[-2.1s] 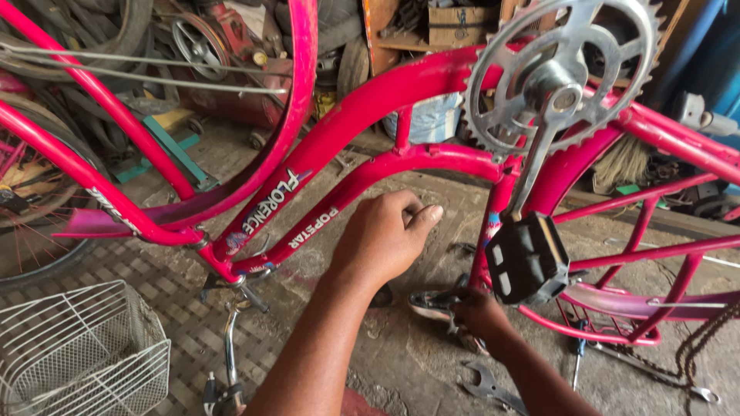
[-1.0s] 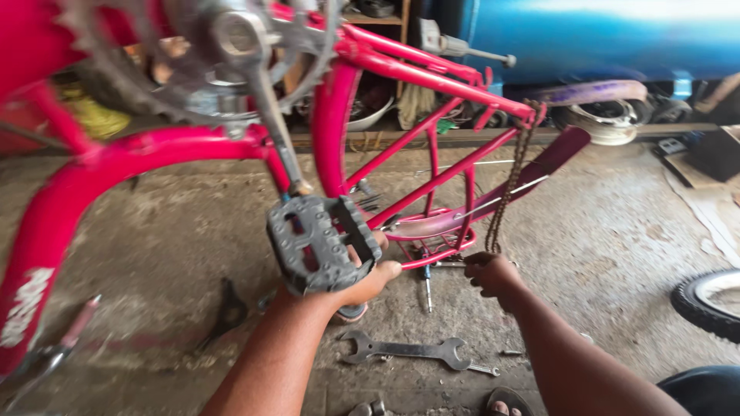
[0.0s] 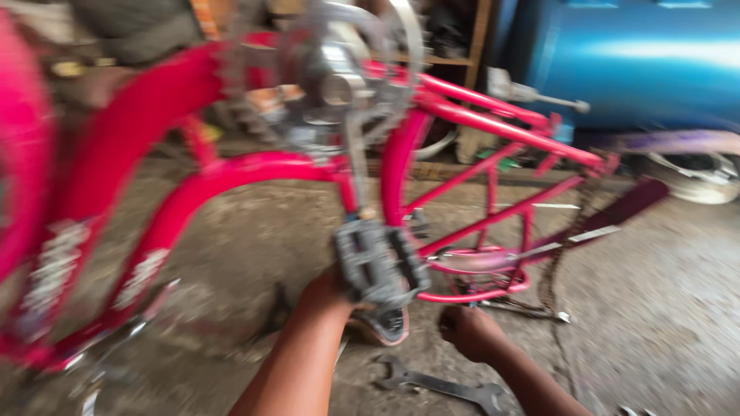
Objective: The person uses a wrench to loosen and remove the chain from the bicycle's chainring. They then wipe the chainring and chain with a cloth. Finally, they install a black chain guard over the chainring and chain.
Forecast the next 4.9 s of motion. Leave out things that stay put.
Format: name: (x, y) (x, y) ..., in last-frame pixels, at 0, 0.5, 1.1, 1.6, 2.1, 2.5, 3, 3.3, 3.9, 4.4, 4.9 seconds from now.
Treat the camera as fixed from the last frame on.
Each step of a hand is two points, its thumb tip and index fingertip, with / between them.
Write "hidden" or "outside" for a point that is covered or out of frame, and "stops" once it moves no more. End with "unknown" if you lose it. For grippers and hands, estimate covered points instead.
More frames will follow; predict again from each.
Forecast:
left hand: (402, 277)/(397, 254) (136, 292)/(132, 289) (178, 263)/(170, 261) (212, 229)/(206, 230) (226, 154)/(234, 151) (287, 9)/(290, 2) (357, 46)/(356, 58) (352, 30)/(362, 18) outside outside outside
right hand: (442, 332)/(444, 325) (202, 311)/(192, 297) (67, 41)/(54, 25) outside outside (372, 63)/(363, 21) outside outside outside (368, 2)/outside (371, 18)/(371, 15)

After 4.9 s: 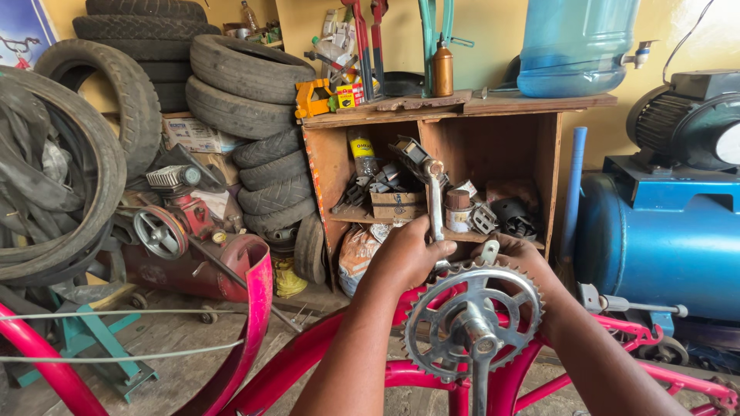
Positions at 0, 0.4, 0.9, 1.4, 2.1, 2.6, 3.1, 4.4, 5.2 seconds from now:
chrome chainring with crank and black pedal: (474, 324) (474, 324) (474, 324) (474, 324) (485, 321) (477, 317) (477, 323) (488, 314) (488, 314)
chrome crank arm with black pedal: (435, 202) (436, 200) (432, 202) (415, 201) (392, 214) (400, 201) (384, 215) (427, 272) (431, 265)
metal claw hammer: hidden hidden hidden hidden hidden hidden hidden (477, 224) (515, 113)
left hand: (454, 245)/(437, 227) (451, 229)/(440, 227) (451, 228)/(438, 233) (448, 229)/(441, 228) (428, 221)/(423, 224) (433, 222)/(423, 233) (413, 225)/(400, 227) (420, 280)/(408, 277) (419, 278)/(406, 272)
right hand: (477, 258)/(476, 253) (472, 267)/(470, 255) (472, 262)/(470, 256) (473, 271)/(464, 264) (645, 362)/(642, 355) unknown

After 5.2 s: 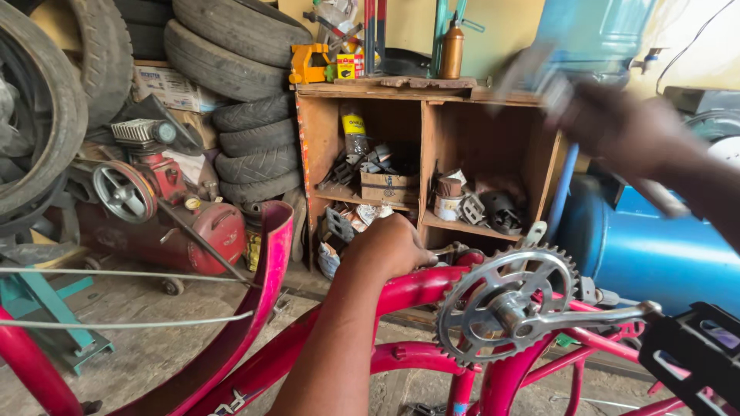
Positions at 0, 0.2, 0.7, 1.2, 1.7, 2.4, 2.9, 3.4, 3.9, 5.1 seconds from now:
chrome chainring with crank and black pedal: (506, 307) (506, 307) (506, 307) (506, 307) (506, 307) (506, 307) (506, 307) (506, 307) (506, 307) (492, 305)
chrome crank arm with black pedal: (439, 251) (442, 249) (444, 250) (441, 253) (441, 250) (445, 252) (450, 253) (429, 314) stops
metal claw hammer: (561, 98) (540, 136) (606, 96) (613, 99) (604, 101) (484, 205) (681, 116) (551, 262) outside hidden
left hand: (433, 263)/(418, 256) (433, 260)/(420, 252) (436, 261)/(421, 254) (431, 265)/(416, 256) (432, 262)/(413, 253) (429, 259)/(413, 247) (436, 210)/(420, 212) (529, 361)/(501, 325) outside (331, 405)/(323, 410)
right hand: (557, 119)/(559, 118) (526, 184)/(519, 157) (561, 127)/(558, 102) (584, 79)/(578, 107) (575, 108)/(568, 105) (502, 209)/(498, 194) (632, 120)/(647, 132) (524, 242)/(513, 225) outside/(374, 415) (600, 346)/(631, 306)

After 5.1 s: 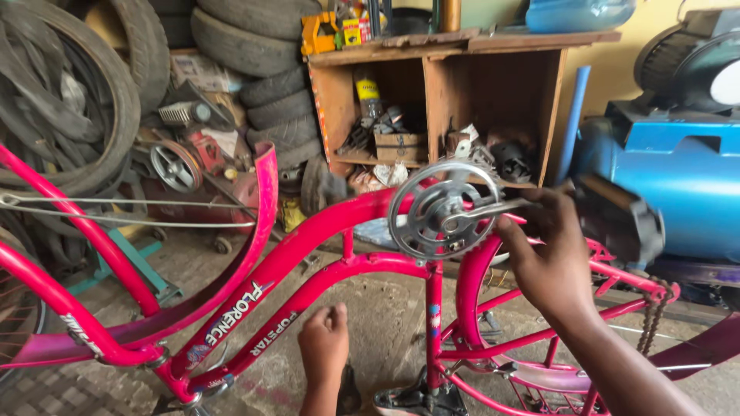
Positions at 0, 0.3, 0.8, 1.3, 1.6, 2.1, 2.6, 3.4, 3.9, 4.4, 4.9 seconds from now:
rusty bicycle chain: (650, 324) (650, 324) (650, 324) (650, 324) (650, 324) (650, 324) (650, 324) (655, 364) (679, 366) (697, 377) (660, 338)
left hand: (342, 307)/(337, 313) (277, 272)/(311, 271) (204, 299)/(255, 291) (198, 311)/(252, 298) (208, 307)/(262, 296) (259, 273)/(319, 252) (430, 241)/(412, 219) (535, 256)/(529, 228) (544, 262)/(535, 257) (700, 385)/(638, 325) outside/(595, 375)
right hand: (501, 220)/(528, 192) (394, 239)/(413, 205) (486, 235)/(493, 212) (482, 261)/(475, 256) (443, 292)/(426, 273) (445, 272)/(442, 244) (473, 285)/(461, 255) (658, 342)/(662, 341) outside (737, 237)/(702, 238) outside

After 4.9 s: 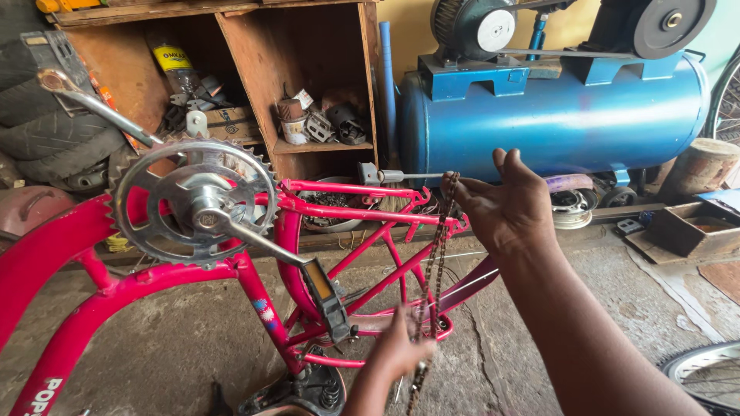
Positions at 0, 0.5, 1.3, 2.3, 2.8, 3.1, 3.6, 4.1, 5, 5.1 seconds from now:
rusty bicycle chain: (437, 266) (442, 275) (403, 271) (328, 309) (271, 115) (287, 90) (284, 98) (290, 103) (319, 138) (324, 139)
left hand: (436, 348)/(413, 309) (420, 364)/(415, 358) (338, 189)/(349, 179) (172, 324)/(210, 267) (22, 122)/(19, 105) (61, 105)/(62, 101) (84, 141)/(85, 139) (104, 167)/(89, 148) (156, 252)/(168, 249) (156, 250)/(165, 247)
right hand: (514, 147)/(493, 152) (485, 150)/(472, 149) (426, 260)/(429, 252) (428, 219)/(418, 207) (426, 111)/(435, 91) (432, 99)/(442, 98) (426, 105)/(438, 95) (436, 111)/(450, 99) (451, 155)/(461, 148) (459, 159)/(466, 155)

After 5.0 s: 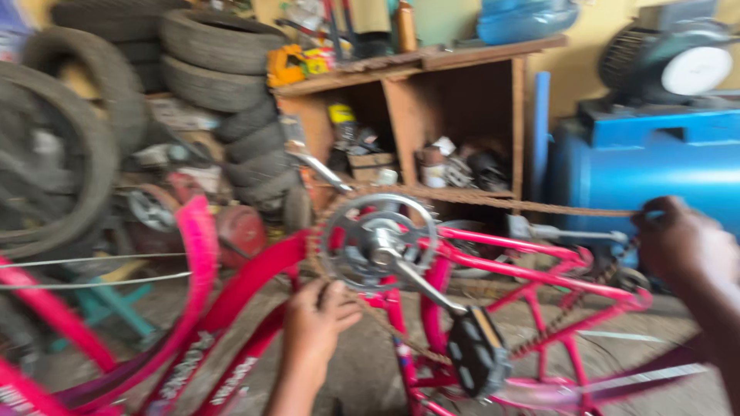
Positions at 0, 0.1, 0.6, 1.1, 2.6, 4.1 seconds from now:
rusty bicycle chain: (486, 202) (489, 203) (470, 226) (465, 231) (411, 214) (461, 233)
left hand: (338, 282)/(343, 281) (337, 281)/(342, 278) (316, 282)/(325, 283) (314, 279)/(321, 283) (301, 267)/(315, 279) (346, 311)/(355, 307)
right hand: (634, 222)/(650, 214) (646, 228)/(658, 224) (649, 279)/(652, 268) (657, 309)/(652, 300) (404, 225)/(399, 189) (463, 315)/(484, 254)

